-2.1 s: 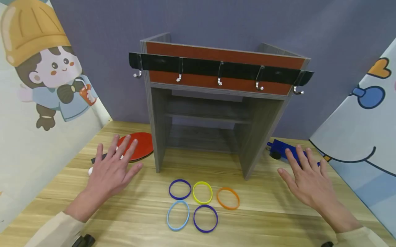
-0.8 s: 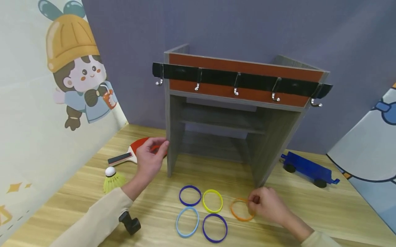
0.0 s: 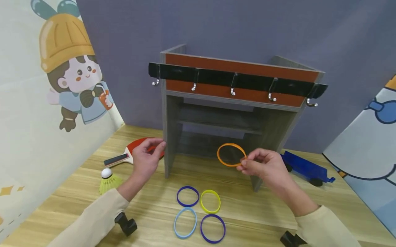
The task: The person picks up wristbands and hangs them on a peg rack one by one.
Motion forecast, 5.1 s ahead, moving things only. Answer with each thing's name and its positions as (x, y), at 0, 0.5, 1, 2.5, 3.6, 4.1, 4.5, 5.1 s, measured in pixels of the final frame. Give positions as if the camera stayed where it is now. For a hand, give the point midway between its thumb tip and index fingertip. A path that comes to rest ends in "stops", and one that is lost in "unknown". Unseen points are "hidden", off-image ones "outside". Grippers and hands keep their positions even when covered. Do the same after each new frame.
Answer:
orange wristband: (231, 154) (206, 129) (181, 110) (163, 98) stops
right hand: (247, 164) (222, 137) (198, 118) (175, 108) (218, 182) (222, 197) (220, 198) (219, 199)

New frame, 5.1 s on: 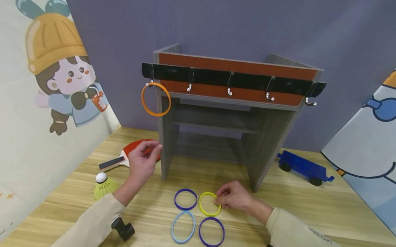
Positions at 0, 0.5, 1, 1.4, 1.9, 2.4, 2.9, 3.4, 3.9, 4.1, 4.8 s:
yellow wristband: (210, 204) (211, 204) (214, 202) (217, 193) (217, 174) (216, 155) (212, 136) (204, 118) (201, 104) (197, 101) (195, 100)
right hand: (217, 202) (220, 200) (226, 200) (231, 197) (233, 182) (230, 166) (226, 147) (219, 129) (213, 117) (211, 113) (207, 113)

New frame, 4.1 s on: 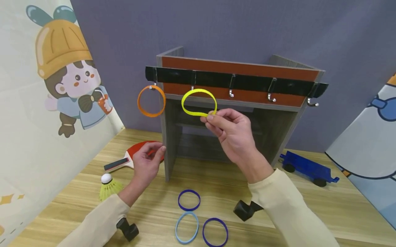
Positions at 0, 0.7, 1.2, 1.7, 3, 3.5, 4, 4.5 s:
right hand: (213, 115) (210, 114) (208, 117) (214, 143) (224, 225) (224, 229) (226, 227) (234, 230)

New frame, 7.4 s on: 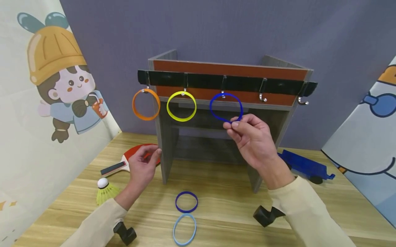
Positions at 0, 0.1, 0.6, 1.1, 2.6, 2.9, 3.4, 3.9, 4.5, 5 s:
right hand: (240, 124) (239, 123) (237, 124) (234, 124) (208, 231) (201, 234) (196, 230) (195, 230) (197, 230) (203, 235)

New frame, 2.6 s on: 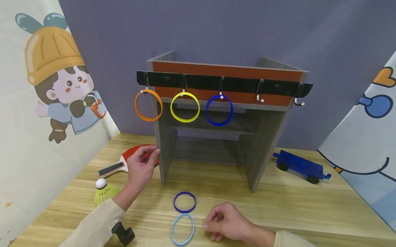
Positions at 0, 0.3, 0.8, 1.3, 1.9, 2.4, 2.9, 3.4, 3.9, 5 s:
light blue wristband: (183, 229) (183, 229) (183, 229) (183, 229) (185, 235) (188, 235) (200, 234) (211, 226) (221, 208) (242, 155)
right hand: (207, 231) (199, 233) (195, 230) (193, 229) (195, 230) (201, 235) (210, 228) (222, 217) (234, 203) (261, 160)

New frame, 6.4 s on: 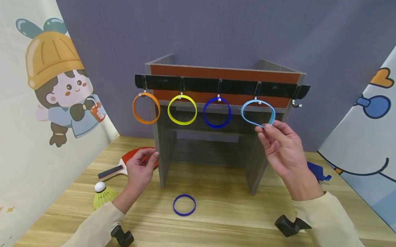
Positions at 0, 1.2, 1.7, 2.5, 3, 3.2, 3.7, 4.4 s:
right hand: (273, 124) (237, 157) (215, 182) (197, 205) stops

